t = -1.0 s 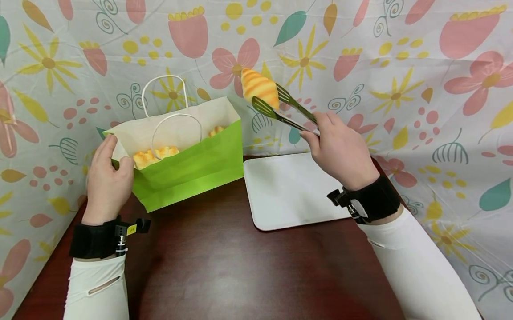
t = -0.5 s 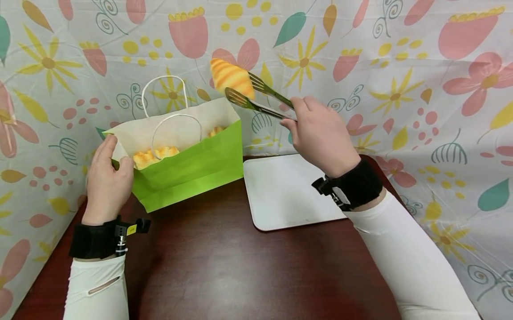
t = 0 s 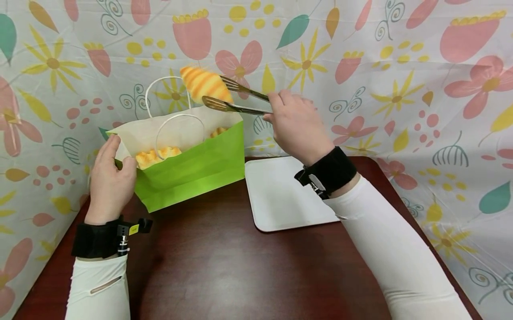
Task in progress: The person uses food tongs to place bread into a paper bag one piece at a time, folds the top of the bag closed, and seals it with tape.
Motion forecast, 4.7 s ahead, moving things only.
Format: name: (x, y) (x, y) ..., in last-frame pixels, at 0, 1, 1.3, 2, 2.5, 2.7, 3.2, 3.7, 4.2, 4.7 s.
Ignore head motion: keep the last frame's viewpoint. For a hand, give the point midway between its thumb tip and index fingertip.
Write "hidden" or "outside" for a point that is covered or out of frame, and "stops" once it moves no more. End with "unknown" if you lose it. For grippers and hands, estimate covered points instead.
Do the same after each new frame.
metal food tongs: (244, 100) (219, 116) (220, 116) (222, 124) (222, 129) (221, 132) (222, 133) (223, 133) stops
striped croissant bread: (206, 86) (182, 117) (183, 118) (183, 132) (186, 140) (186, 142) (188, 143) (189, 143) (190, 142) (195, 143)
right hand: (276, 107) (250, 113) (250, 114) (250, 119) (249, 123) stops

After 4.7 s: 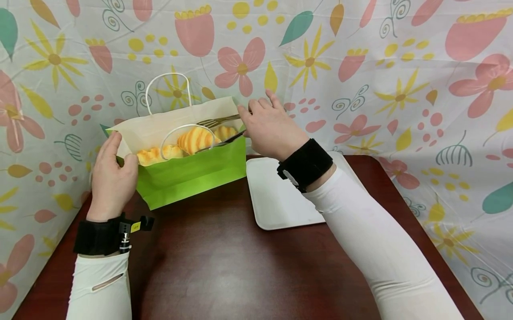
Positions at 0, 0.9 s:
metal food tongs: (228, 130) (246, 117)
right hand: (251, 123) (271, 112)

